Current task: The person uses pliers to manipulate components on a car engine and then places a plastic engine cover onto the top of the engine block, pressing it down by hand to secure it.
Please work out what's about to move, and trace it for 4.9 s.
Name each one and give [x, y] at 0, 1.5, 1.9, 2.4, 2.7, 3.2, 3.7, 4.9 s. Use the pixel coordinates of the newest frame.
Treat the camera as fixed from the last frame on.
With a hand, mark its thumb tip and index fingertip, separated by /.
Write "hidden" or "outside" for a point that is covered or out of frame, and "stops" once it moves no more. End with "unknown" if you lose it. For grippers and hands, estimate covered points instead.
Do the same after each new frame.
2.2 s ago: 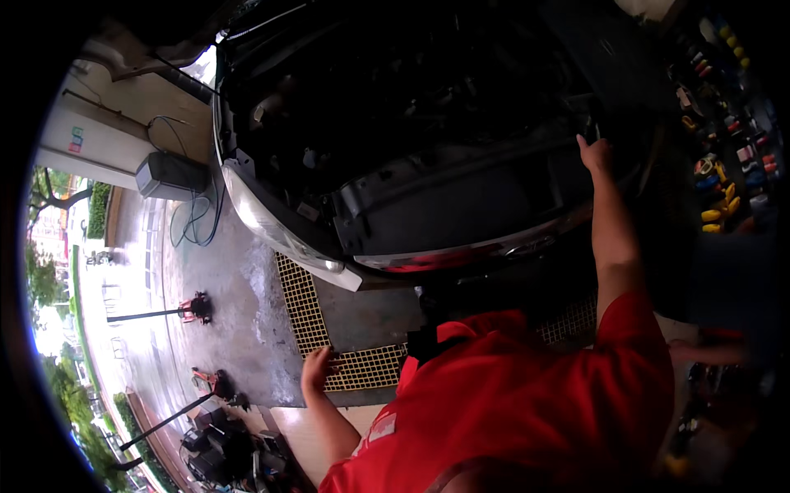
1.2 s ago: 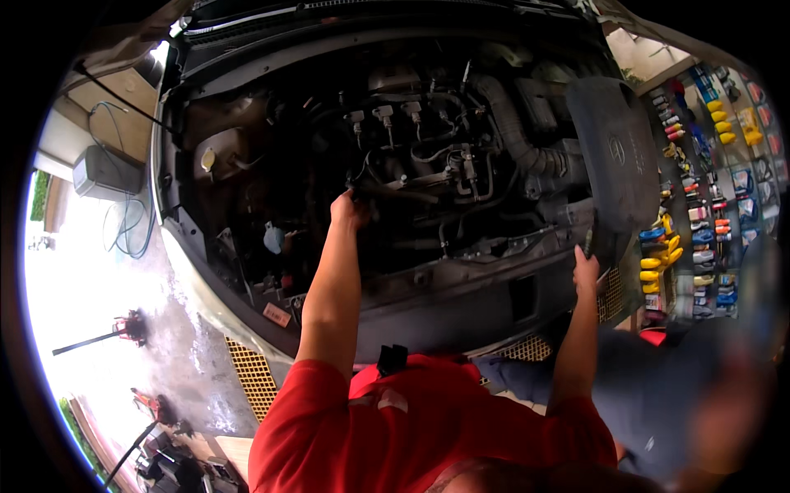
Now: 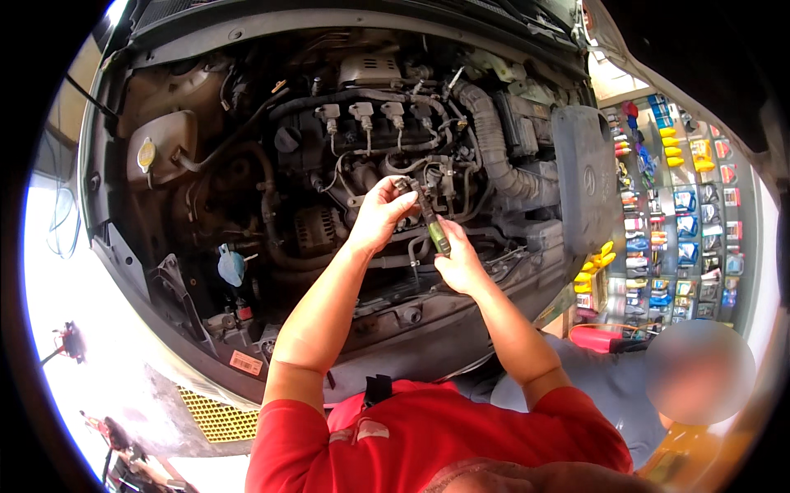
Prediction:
left hand: [412, 192]/[412, 185] [377, 172]/[401, 169] [391, 180]/[404, 174] [399, 185]/[411, 179] [401, 189]/[413, 183] [402, 195]/[413, 186] [401, 194]/[411, 183] [393, 185]/[404, 179]
right hand: [442, 256]/[440, 216] [443, 256]/[445, 203] [453, 253]/[458, 200] [458, 257]/[448, 198] unknown

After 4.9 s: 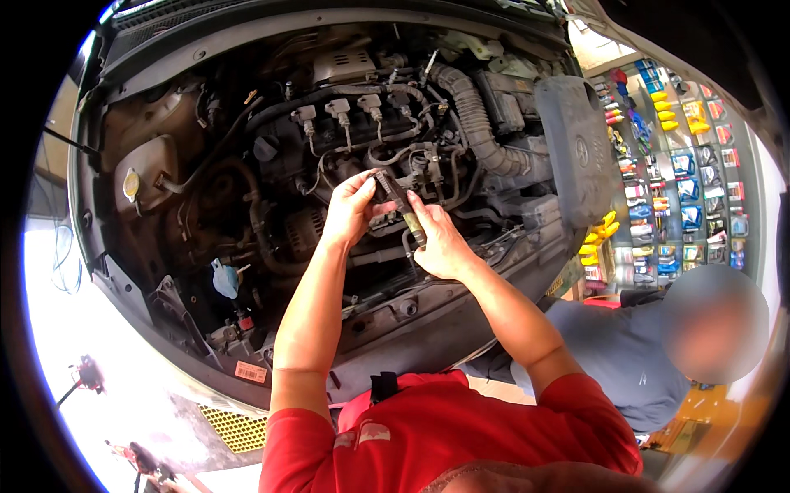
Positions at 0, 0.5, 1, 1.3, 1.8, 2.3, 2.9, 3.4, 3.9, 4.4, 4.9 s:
green-handled pliers: [406, 212] [372, 175] [375, 144] [364, 142] [354, 145] [357, 150] [350, 149] [353, 150] [348, 149] [375, 163] [461, 268]
short rubber hose with clamp: [384, 201] [387, 196] [390, 192] [393, 189] [394, 193] [394, 196] hidden hidden hidden [371, 175] [376, 191]
left hand: [373, 179]/[384, 171] [356, 165]/[364, 161] [357, 136]/[366, 137] [346, 137]/[359, 137] [343, 138]/[358, 138] [343, 138]/[356, 146] [336, 137]/[344, 152] [337, 140]/[331, 144] [337, 140]/[331, 144] [341, 141]/[338, 144] [356, 161]/[353, 162]
right hand: [421, 246]/[412, 192] [394, 216]/[382, 163] [389, 173]/[374, 133] [371, 168]/[363, 130] [363, 171]/[362, 132] [362, 174]/[363, 136] [360, 175]/[362, 139] [364, 173]/[363, 137] [362, 169]/[364, 139] [391, 185]/[379, 156] [482, 319]/[460, 261]

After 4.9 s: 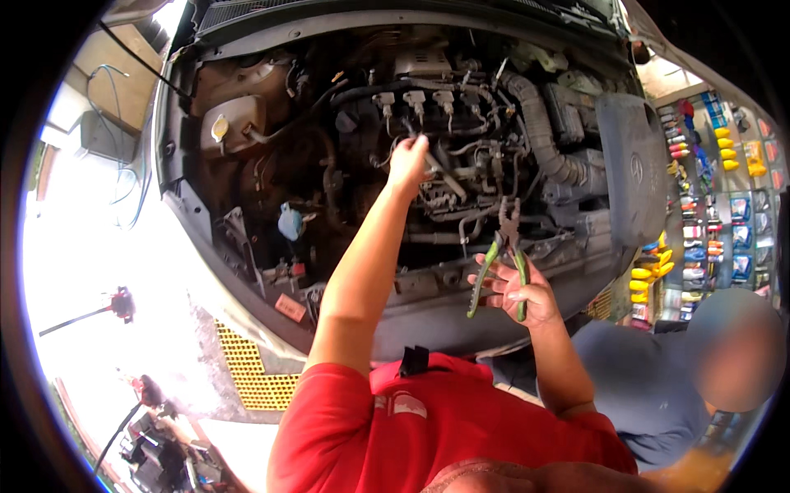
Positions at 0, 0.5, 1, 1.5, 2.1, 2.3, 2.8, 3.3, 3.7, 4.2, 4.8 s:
green-handled pliers: [505, 246] [500, 309] [504, 387] [473, 404] [447, 417] [451, 413] [430, 436] [427, 437] [445, 434] [451, 424] [458, 413]
left hand: [427, 143]/[425, 146] [344, 232]/[335, 216] [340, 201]/[345, 188] [361, 181]/[365, 171] [358, 257]/[352, 241] [359, 233]/[350, 217] [491, 224]/[482, 207] [433, 206]/[418, 202] [331, 157]/[326, 175] [398, 138]/[396, 138] [353, 262]/[350, 245]
right hand: [516, 299]/[505, 240] [504, 342]/[500, 301] [495, 411]/[503, 382] [418, 468]/[425, 454] [445, 421]/[445, 412] [449, 420]/[448, 410] [425, 438]/[428, 432] [424, 442]/[424, 437] [443, 439]/[440, 435] [448, 436]/[449, 433] [455, 417]/[455, 413]

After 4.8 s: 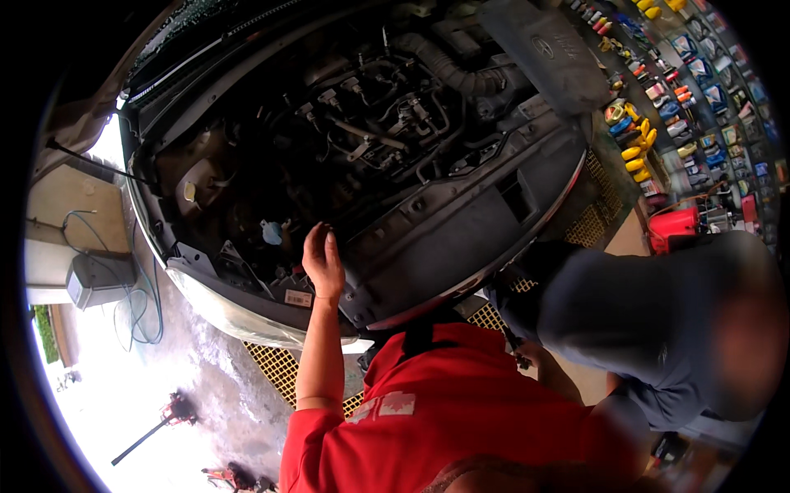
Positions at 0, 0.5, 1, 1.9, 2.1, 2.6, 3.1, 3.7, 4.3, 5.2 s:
green-handled pliers: [516, 349] [498, 381] hidden hidden hidden hidden hidden [501, 381] [501, 366] [510, 376]
left hand: [334, 232]/[327, 220] [350, 227]/[337, 217] [358, 199]/[343, 192] [333, 184]/[327, 176] [326, 189]/[319, 181] [328, 184]/[321, 178] [334, 136]/[325, 133] [378, 148]/[371, 144] [387, 142]/[384, 137] [361, 165]/[354, 155]
right hand: [515, 354]/[514, 351] [498, 386]/[495, 381] [491, 409]/[489, 407] [507, 410]/[505, 408] [513, 414]/[511, 411] [506, 398]/[503, 392] [505, 391]/[500, 384] [498, 387]/[496, 382] [501, 375]/[496, 370] [507, 375]/[502, 374]

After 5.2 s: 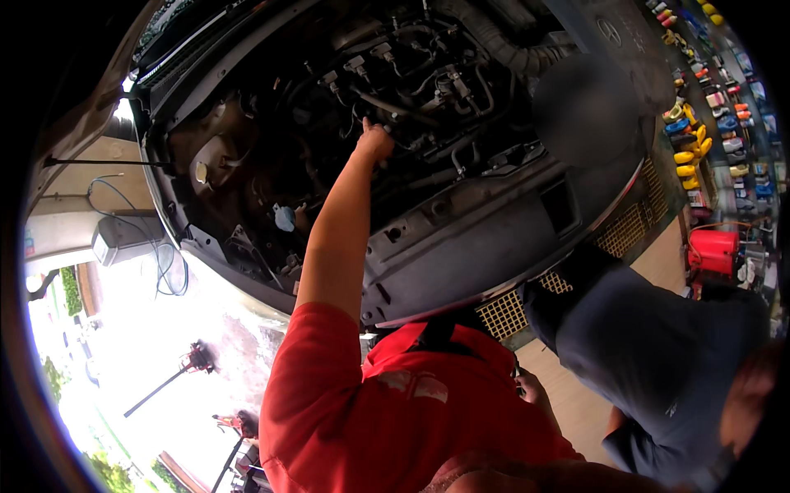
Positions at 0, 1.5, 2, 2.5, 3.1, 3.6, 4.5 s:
green-handled pliers: [517, 380] [521, 359] [526, 354] hidden hidden hidden hidden
left hand: [384, 143]/[377, 131] [343, 98]/[339, 95] [360, 224]/[354, 215] [359, 223]/[357, 217] [355, 219]/[349, 210] [432, 338]/[432, 330] [432, 332]/[434, 325]
right hand: [514, 379]/[510, 376] [520, 372]/[518, 369] [526, 367]/[523, 350] [503, 409]/[501, 402] [487, 418]/[487, 414] [484, 432]/[482, 429] [455, 446]/[455, 440]

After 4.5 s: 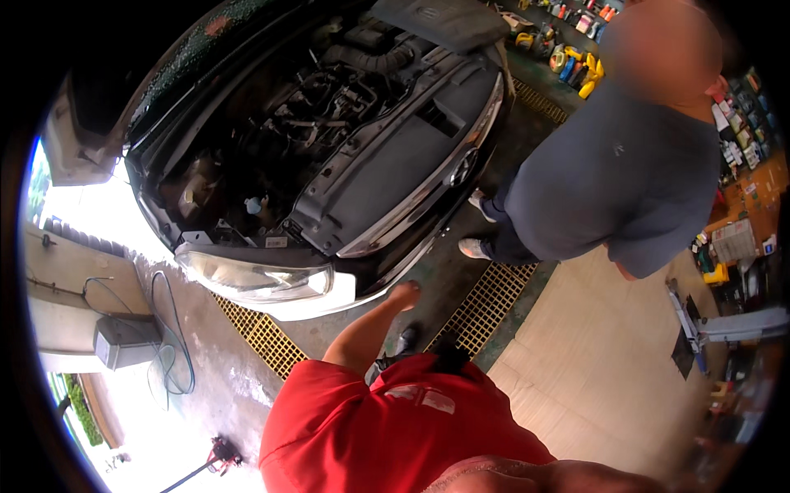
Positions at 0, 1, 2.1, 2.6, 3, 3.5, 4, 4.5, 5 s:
green-handled pliers: hidden hidden hidden hidden [515, 389] hidden hidden hidden [492, 382]
left hand: [413, 296]/[413, 292] [374, 340]/[372, 339] [380, 333]/[383, 332] [395, 245]/[398, 250] [266, 171]/[265, 168] [283, 190]/[282, 188] [302, 158]/[298, 165] [322, 143]/[320, 139] [421, 234]/[425, 216]
right hand: [500, 418]/[497, 413] [495, 422]/[494, 415] [484, 426]/[484, 425] [498, 427]/[499, 424] [510, 401]/[511, 392] [509, 391]/[507, 384] [510, 384]/[508, 378] [511, 389]/[508, 384] [488, 384]/[488, 380]

